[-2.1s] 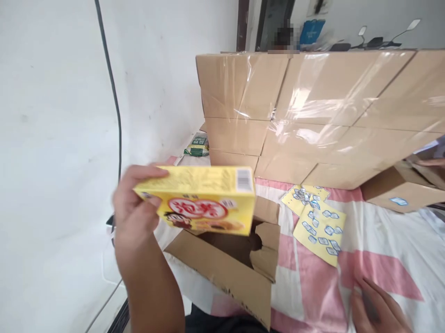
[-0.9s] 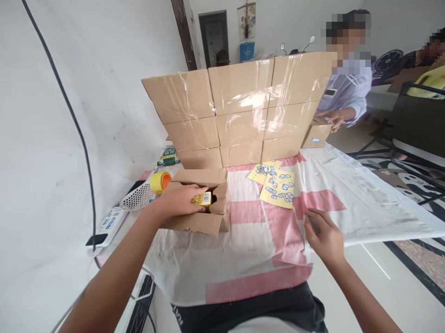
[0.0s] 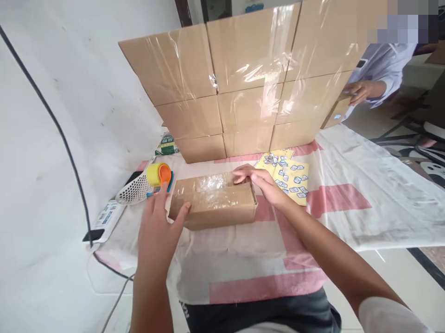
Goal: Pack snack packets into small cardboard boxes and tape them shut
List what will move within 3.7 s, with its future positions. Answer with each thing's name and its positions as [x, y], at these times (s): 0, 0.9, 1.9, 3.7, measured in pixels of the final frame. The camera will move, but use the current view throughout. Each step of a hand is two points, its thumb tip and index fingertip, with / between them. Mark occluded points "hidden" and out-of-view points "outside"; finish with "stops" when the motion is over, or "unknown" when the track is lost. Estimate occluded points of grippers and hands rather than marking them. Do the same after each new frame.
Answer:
small brown cardboard box: [213, 201] [220, 195] [225, 193] [225, 193]
orange and blue tape dispenser with yellow roll: [159, 178] [159, 178] [161, 180] [148, 230]
left hand: [184, 204]/[165, 182] [227, 207]/[229, 192] [163, 188]/[153, 186] [155, 281]/[132, 270]
right hand: [248, 177]/[233, 177] [247, 183]/[241, 162] [265, 231]/[263, 208] [116, 203]/[133, 217]

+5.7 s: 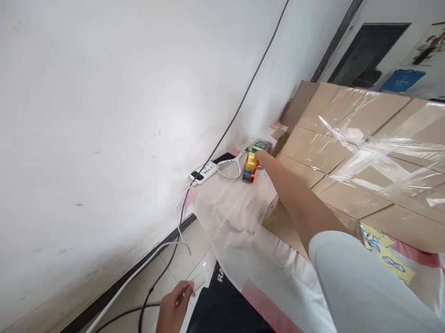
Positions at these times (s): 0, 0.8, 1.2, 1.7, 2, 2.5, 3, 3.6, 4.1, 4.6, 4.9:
small brown cardboard box: [289, 225] [289, 225] [289, 225] [289, 225] [289, 225] [289, 225] [289, 225] [289, 225] [292, 213] [285, 212] [286, 211]
strip of clear tape: [198, 282] [317, 240] [331, 230] [338, 213] [312, 215] [310, 213] stops
small blue and white sticker: hidden hidden hidden hidden hidden hidden hidden hidden hidden [396, 243] [359, 249]
left hand: [195, 282]/[192, 298] [313, 241]/[295, 257] [323, 239]/[314, 241] [288, 212]/[281, 209] [314, 222]/[303, 206] [308, 219]/[308, 215] [300, 226]/[296, 218] [285, 248]/[287, 240] [288, 211]/[280, 191] [285, 213]/[270, 190] [289, 213]/[269, 190]

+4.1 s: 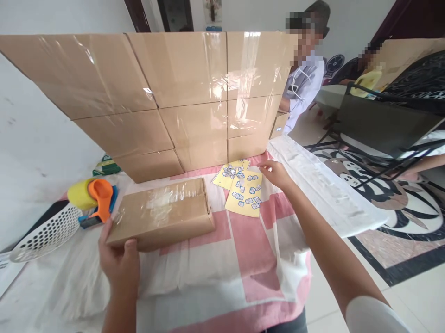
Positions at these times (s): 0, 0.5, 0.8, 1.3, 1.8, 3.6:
small brown cardboard box: [162, 215] [161, 212] [163, 210] [163, 211] [162, 211] [266, 165]
small blue and white sticker: hidden [244, 162] [216, 199] [211, 204] [211, 211] hidden
left hand: [135, 230]/[108, 217] [136, 234]/[101, 224] [134, 234]/[99, 225] [131, 237]/[96, 228] [131, 236]/[104, 220] [171, 237]/[162, 212]
right hand: [259, 169]/[255, 168] [245, 166]/[245, 167] [223, 194]/[224, 201] [212, 199]/[214, 204] [210, 211]/[199, 188] [293, 198]/[332, 161]

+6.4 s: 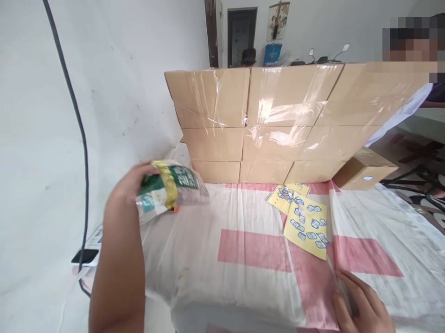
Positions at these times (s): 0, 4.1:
right hand: [338, 292]/[338, 276] [309, 278]/[313, 237]

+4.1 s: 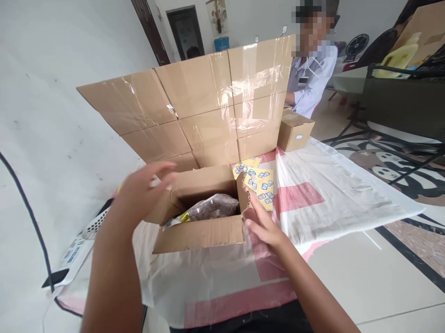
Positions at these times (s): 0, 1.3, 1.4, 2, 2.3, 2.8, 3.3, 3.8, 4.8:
orange and blue tape dispenser with yellow roll: hidden [134, 197] [134, 197] [134, 197] [134, 197] [134, 195] [104, 233] [146, 272] [236, 261]
small brown cardboard box: [200, 209] [202, 207] [200, 206] [195, 200] [195, 200] [195, 205] stops
right hand: [241, 220]/[240, 189] [232, 197]/[228, 179] [239, 194]/[237, 176] [281, 179]/[277, 178] [273, 164]/[269, 164] [265, 171]/[264, 170] [211, 228]/[199, 231] [143, 256]/[129, 257] [221, 258]/[227, 249]

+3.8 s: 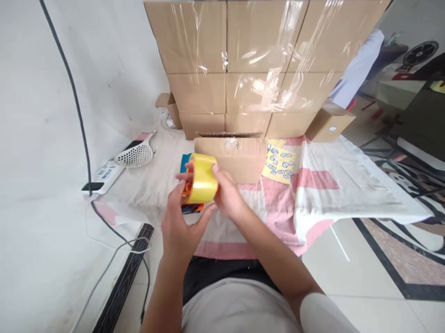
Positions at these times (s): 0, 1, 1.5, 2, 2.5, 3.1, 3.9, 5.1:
orange and blue tape dispenser with yellow roll: [198, 182] [266, 201] [264, 195] [257, 195] [258, 203] [377, 217] [156, 159] [162, 153]
strip of clear tape: hidden hidden [253, 221] [244, 230] [240, 235] [217, 237] [145, 208] [233, 136]
left hand: [211, 202]/[185, 180] [251, 221]/[253, 229] [256, 227]/[253, 217] [249, 242]/[245, 227] [243, 239]/[245, 239] [216, 232]/[216, 235] [137, 206]/[139, 208] [231, 158]/[230, 130]
right hand: [213, 160]/[188, 166] [263, 189]/[261, 190] [277, 170]/[266, 175] [267, 167]/[253, 177] [273, 174]/[256, 182] outside/[428, 182] [148, 139]/[158, 151] [236, 123]/[235, 130]

